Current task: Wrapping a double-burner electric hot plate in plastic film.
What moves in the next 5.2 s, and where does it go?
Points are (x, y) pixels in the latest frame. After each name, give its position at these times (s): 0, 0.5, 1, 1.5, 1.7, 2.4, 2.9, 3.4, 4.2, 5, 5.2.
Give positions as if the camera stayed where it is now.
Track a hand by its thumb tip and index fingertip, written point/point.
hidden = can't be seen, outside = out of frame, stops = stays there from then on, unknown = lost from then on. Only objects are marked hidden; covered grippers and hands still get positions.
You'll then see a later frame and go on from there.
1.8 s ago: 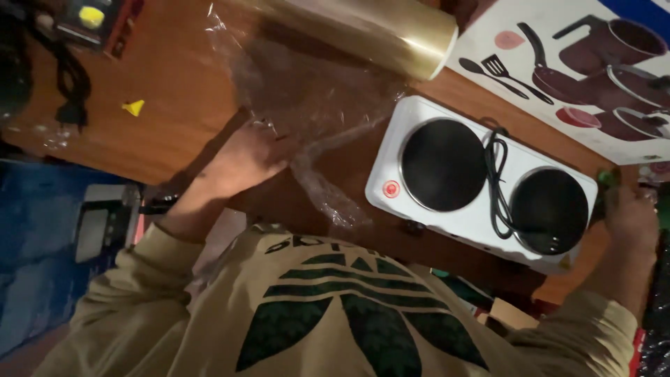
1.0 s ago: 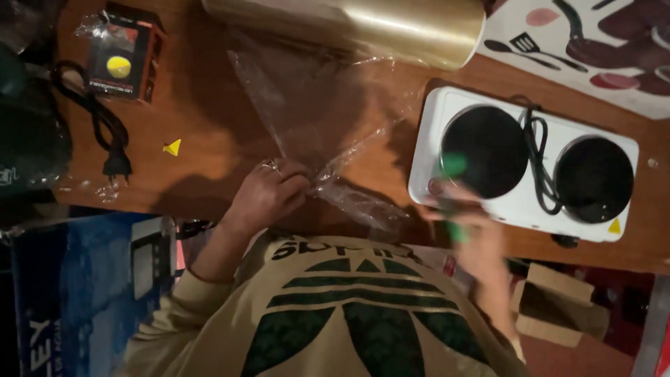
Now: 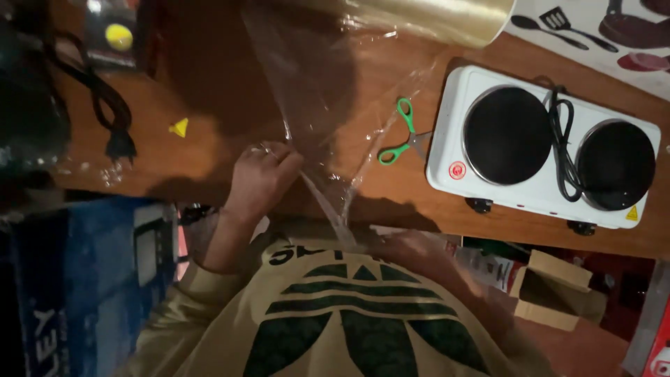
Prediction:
clear sheet of plastic film: (335, 110) (335, 114) (328, 117) (336, 120) (336, 120) (338, 121) (337, 121) (337, 123) (330, 126) stops
left hand: (291, 165)/(294, 161) (310, 200)/(285, 201) (312, 172)/(298, 174) (322, 181)/(315, 185) (324, 186)/(310, 169) (308, 180)/(311, 183) (304, 182)/(308, 185) (326, 217)/(321, 215) (302, 214)/(304, 207) (341, 231)/(311, 230) (338, 227)/(312, 230)
right hand: (378, 264)/(365, 255) (333, 257)/(326, 252) (346, 246)/(339, 239) (369, 182)/(359, 163) (371, 185)/(358, 177) (384, 204)/(374, 219) (391, 210)/(385, 220) (370, 233)/(372, 227) (369, 236)/(369, 226) (359, 240)/(366, 235) (357, 233)/(362, 226)

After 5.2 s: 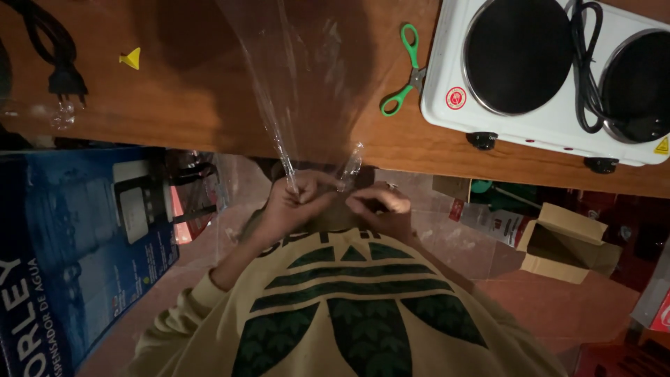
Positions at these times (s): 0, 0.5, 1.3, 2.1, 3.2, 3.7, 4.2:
clear sheet of plastic film: (316, 84) (315, 85) (318, 91) (312, 84) (321, 39) (291, 26) (289, 15)
left hand: (328, 198)/(300, 201) (329, 200)/(302, 205) (329, 202)/(301, 210) (304, 190)/(285, 202) (252, 106)/(244, 85) (248, 49)/outside outside
right hand: (350, 203)/(355, 196) (347, 199)/(348, 194) (353, 193)/(353, 192) (361, 198)/(363, 197) (401, 150)/(402, 131) (315, 108)/(336, 38) (326, 116)/(343, 44)

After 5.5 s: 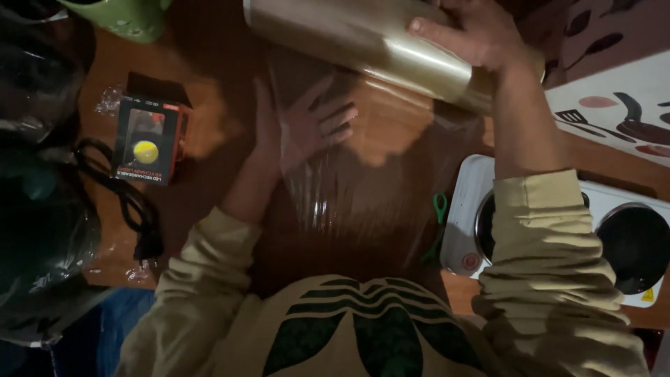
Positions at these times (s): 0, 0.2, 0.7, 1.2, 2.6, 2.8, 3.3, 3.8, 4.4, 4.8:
left hand: (254, 79)/(329, 80) (265, 68)/(344, 69) (264, 74)/(347, 79) (349, 106)/(373, 104) (360, 124)/(375, 123) (362, 123)/(377, 128) (366, 124)/(378, 120) (373, 122)/(370, 131) (296, 116)/(320, 121) (285, 122)/(303, 121)
right hand: (413, 33)/(436, 3) (418, 26)/outside (429, 16)/outside (426, 15)/outside (434, 17)/outside (432, 15)/outside (433, 18)/(460, 5) (433, 16)/(460, 6) (438, 11)/(453, 2) (436, 15)/outside

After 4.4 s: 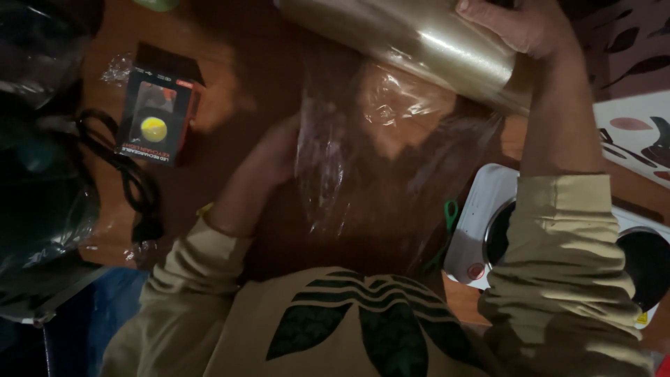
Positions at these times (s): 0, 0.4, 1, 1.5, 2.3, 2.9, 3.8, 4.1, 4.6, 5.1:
clear sheet of plastic film: (385, 168) (383, 167) (382, 168) (382, 168) (377, 164) (373, 162) (373, 163) (369, 162) (370, 162) (373, 153)
left hand: (309, 104)/(333, 111) (298, 108)/(317, 109) (300, 111)/(311, 111) (286, 119)/(296, 119) (270, 119)/(275, 118) (258, 109)/(260, 105) (255, 101)/(262, 99) (257, 104)/(258, 101) (256, 104)/(262, 101) (268, 108)/(275, 97)
right hand: (466, 10)/(480, 2) (463, 13)/outside (464, 16)/(488, 2) (466, 15)/outside (460, 10)/(467, 6) (461, 12)/(475, 7) (457, 16)/(487, 5) (456, 18)/(491, 2) (460, 16)/outside (343, 138)/(349, 118)

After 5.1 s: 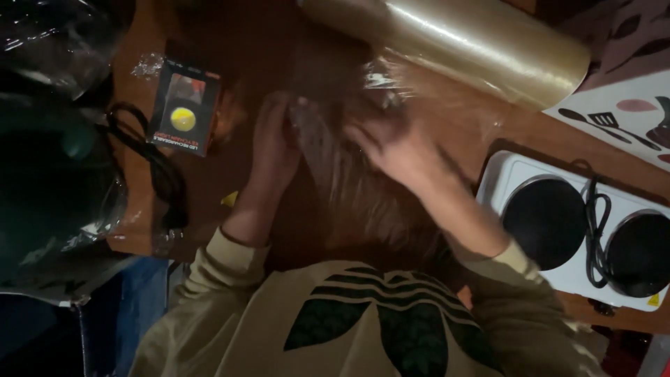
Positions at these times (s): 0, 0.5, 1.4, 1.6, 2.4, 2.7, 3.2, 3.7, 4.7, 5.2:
clear sheet of plastic film: (387, 152) (387, 151) (390, 149) (386, 149) (379, 149) (374, 148) (379, 163) (389, 181) (392, 171) (392, 171)
left hand: (283, 106)/(290, 95) (306, 115)/(309, 94) (316, 115)/(318, 110) (304, 108)/(307, 106) (287, 129)/(275, 119) (280, 130)/(267, 127) (305, 159)/(291, 137) (365, 252)/(348, 184) (386, 248)/(372, 213) (457, 226)/(473, 215)
right hand: (357, 136)/(364, 116) (340, 138)/(335, 113) (344, 140)/(336, 119) (355, 130)/(349, 108) (345, 125)/(353, 85) (325, 167)/(326, 125) (337, 247)/(321, 215) (380, 275)/(393, 220) (545, 279)/(565, 279) outside

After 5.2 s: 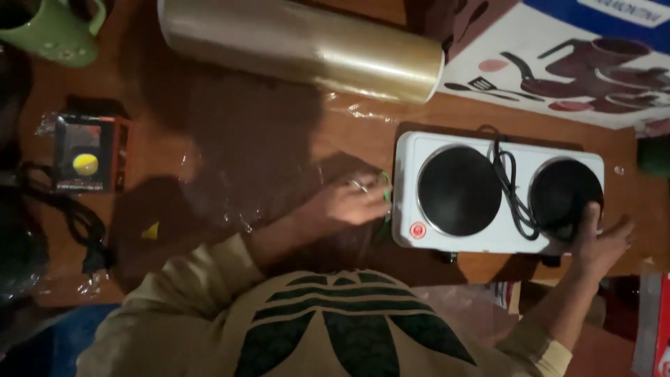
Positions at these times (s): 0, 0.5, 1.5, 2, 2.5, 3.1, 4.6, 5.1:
green-handled scissors: (386, 201) (392, 197) (131, 82) (67, 148) stops
white double-burner hot plate: (500, 194) (500, 194) (500, 194) (500, 194) (492, 205) (509, 210) (295, 160) (297, 158)
left hand: (373, 213)/(384, 199) (389, 215)/(390, 212) (125, 142)/(115, 131) (333, 183)/(333, 169) (415, 200)/(424, 213) (410, 198)/(402, 184) (158, 160)/(159, 143) (139, 115)/(150, 108)
right hand: (588, 214)/(634, 213) (618, 223)/(605, 216) (608, 216)/(602, 210) (609, 211)/(587, 223) (607, 198)/(582, 212) (625, 231)/(609, 236) (417, 179)/(444, 196) (392, 169)/(399, 164)

